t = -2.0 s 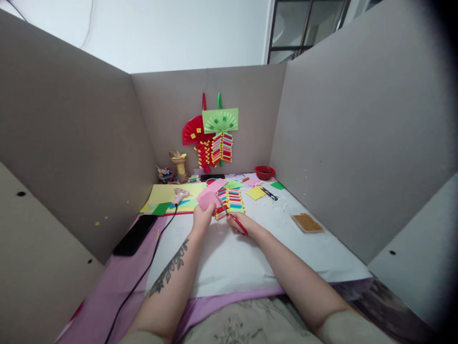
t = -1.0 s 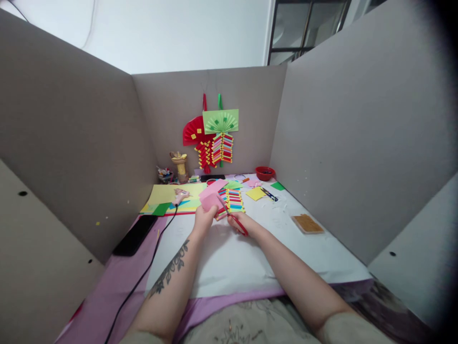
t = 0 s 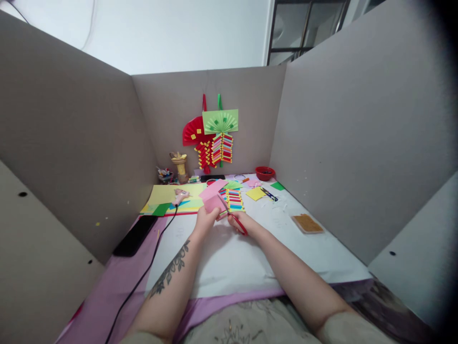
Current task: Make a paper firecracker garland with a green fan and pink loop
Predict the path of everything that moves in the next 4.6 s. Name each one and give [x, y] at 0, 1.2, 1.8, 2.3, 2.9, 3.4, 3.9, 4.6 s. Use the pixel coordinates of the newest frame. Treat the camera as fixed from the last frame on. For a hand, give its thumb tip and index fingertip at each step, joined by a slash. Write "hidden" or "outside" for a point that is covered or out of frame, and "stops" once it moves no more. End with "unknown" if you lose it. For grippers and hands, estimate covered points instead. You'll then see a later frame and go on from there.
small pink paper piece: [215, 204] [206, 200] [209, 202] [209, 201] [211, 203] stops

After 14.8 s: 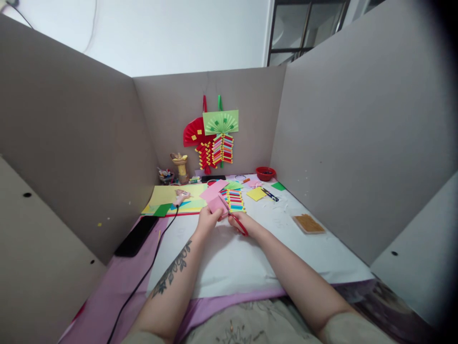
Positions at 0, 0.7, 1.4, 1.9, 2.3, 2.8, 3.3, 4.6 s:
small pink paper piece: [216, 205] [213, 202] [207, 200] [210, 201] [210, 201] [209, 200] [210, 201] [213, 203]
left hand: [222, 210]/[221, 214] [217, 206]/[217, 211] [214, 204]/[214, 209] [216, 205]/[217, 209] [215, 205]/[216, 209] [215, 205]/[215, 210] [215, 205]/[215, 211] [219, 208]/[219, 212]

